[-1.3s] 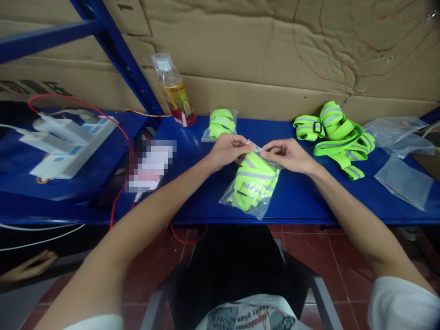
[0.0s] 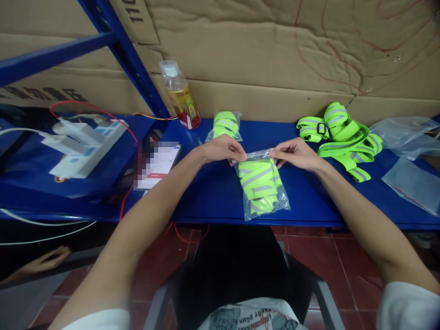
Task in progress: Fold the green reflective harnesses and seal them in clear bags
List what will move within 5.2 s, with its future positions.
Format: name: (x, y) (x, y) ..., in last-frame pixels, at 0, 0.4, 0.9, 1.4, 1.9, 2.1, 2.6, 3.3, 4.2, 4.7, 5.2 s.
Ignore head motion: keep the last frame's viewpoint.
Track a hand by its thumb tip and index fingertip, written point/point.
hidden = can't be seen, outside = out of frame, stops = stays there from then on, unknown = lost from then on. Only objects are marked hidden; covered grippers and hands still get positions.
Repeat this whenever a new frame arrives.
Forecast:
clear bag with folded green harness: (261, 185) (266, 182) (264, 186) (265, 188) (262, 190) (259, 186) (260, 177) (256, 141) (256, 130) stops
empty clear plastic bag: (401, 133) (401, 133) (401, 133) (401, 133) (401, 133) (401, 133) (401, 133) (401, 133) (401, 133) (411, 125) (417, 120)
left hand: (248, 163)/(246, 161) (255, 161)/(250, 160) (258, 161)/(254, 162) (264, 156)/(253, 163) (264, 155)/(249, 162) (262, 151)/(248, 158) (255, 139)/(242, 151) (241, 132)/(237, 136) (250, 152)/(239, 161) (248, 149)/(237, 158) (247, 148)/(235, 157)
right hand: (268, 156)/(270, 160) (269, 150)/(268, 153) (267, 154)/(266, 156) (261, 156)/(264, 156) (258, 155)/(257, 156) (262, 145)/(257, 152) (258, 171)/(252, 168) (282, 132)/(288, 119) (305, 118)/(312, 104) unknown

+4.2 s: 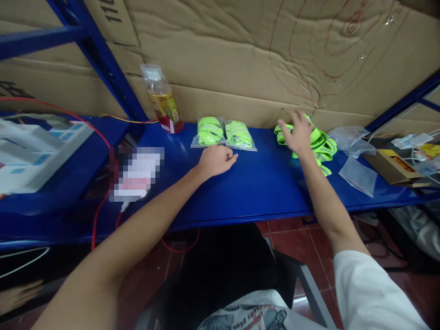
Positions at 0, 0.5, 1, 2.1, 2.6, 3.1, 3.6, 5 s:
empty clear plastic bag: (348, 138) (353, 132) (356, 129) (258, 127) stops
green reflective harness with black buckle: (283, 134) (283, 134) (283, 134) (283, 134) (288, 136) (299, 123) hidden (241, 161)
left hand: (236, 156)/(226, 164) (234, 153)/(223, 162) (233, 152)/(222, 160) (230, 150)/(221, 158) (226, 150)/(219, 157) (223, 149)/(217, 156) (238, 151)/(228, 118) (230, 139)/(235, 135)

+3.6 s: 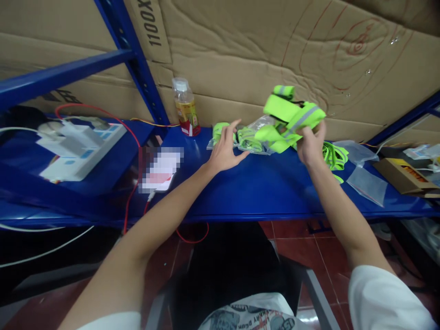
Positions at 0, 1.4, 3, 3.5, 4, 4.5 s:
green reflective harness with black buckle: hidden (253, 161) (313, 183) (253, 157) (236, 165) (233, 175)
left hand: (249, 154)/(242, 124) (243, 143)/(246, 139) (238, 144)/(234, 134) (214, 97)/(223, 112) (230, 130)/(215, 116) (224, 199)/(221, 175)

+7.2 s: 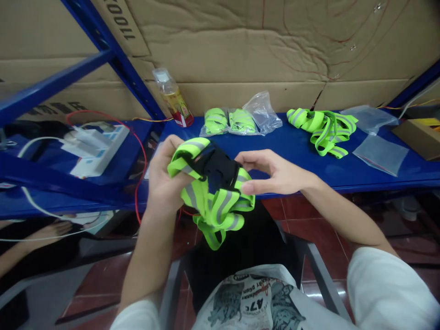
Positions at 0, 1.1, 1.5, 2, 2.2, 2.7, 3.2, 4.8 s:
green reflective harness with black buckle: (214, 188) (236, 183) (241, 161) (244, 169) (248, 169) (252, 166) (253, 165) (249, 171)
left hand: (206, 171)/(186, 159) (152, 187)/(134, 170) (195, 144)/(193, 139) (209, 152)/(218, 138) (241, 157)/(243, 147) (242, 146)/(246, 137) stops
right hand: (237, 201)/(234, 184) (304, 156)/(308, 155) (287, 140)/(284, 130) (272, 146)/(270, 137) (272, 143)/(273, 135) (265, 166)/(268, 162) (286, 237)/(268, 209) (272, 216)/(255, 231)

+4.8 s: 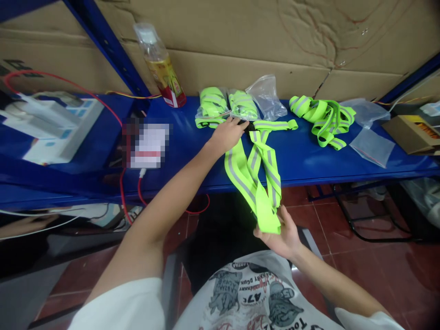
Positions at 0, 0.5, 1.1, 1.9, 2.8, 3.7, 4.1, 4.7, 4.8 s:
left hand: (242, 131)/(248, 122) (243, 131)/(248, 122) (243, 130)/(247, 122) (247, 132)/(248, 121) (252, 138)/(248, 121) (254, 143)/(248, 121) (255, 143)/(249, 122) (249, 132)/(250, 120) (246, 129)/(247, 120)
right hand: (278, 206)/(260, 221) (250, 245)/(241, 226) (223, 217)/(226, 201) (277, 195)/(273, 202) (285, 193)/(297, 176) (309, 187)/(316, 194) (309, 205)/(313, 214) (298, 212)/(299, 201) (297, 211)/(301, 202)

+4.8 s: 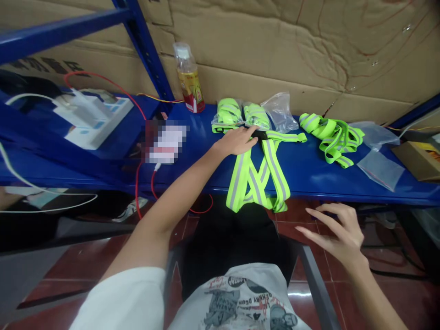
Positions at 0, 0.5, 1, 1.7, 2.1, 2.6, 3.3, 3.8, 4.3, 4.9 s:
green reflective harness with black buckle: (257, 167) (256, 168) (254, 166) (254, 167) (248, 166) stops
left hand: (257, 139)/(258, 130) (252, 145)/(256, 137) (226, 138)/(227, 131) (239, 185)/(235, 188) (219, 229)/(223, 230) (252, 235)/(252, 220) (256, 217)/(253, 214) (237, 217)/(247, 215) (257, 228)/(250, 237) (243, 222)/(244, 234)
right hand: (299, 224)/(304, 213) (259, 143)/(255, 134) (254, 151)/(247, 142) (251, 149)/(241, 142) (254, 144)/(246, 138) stops

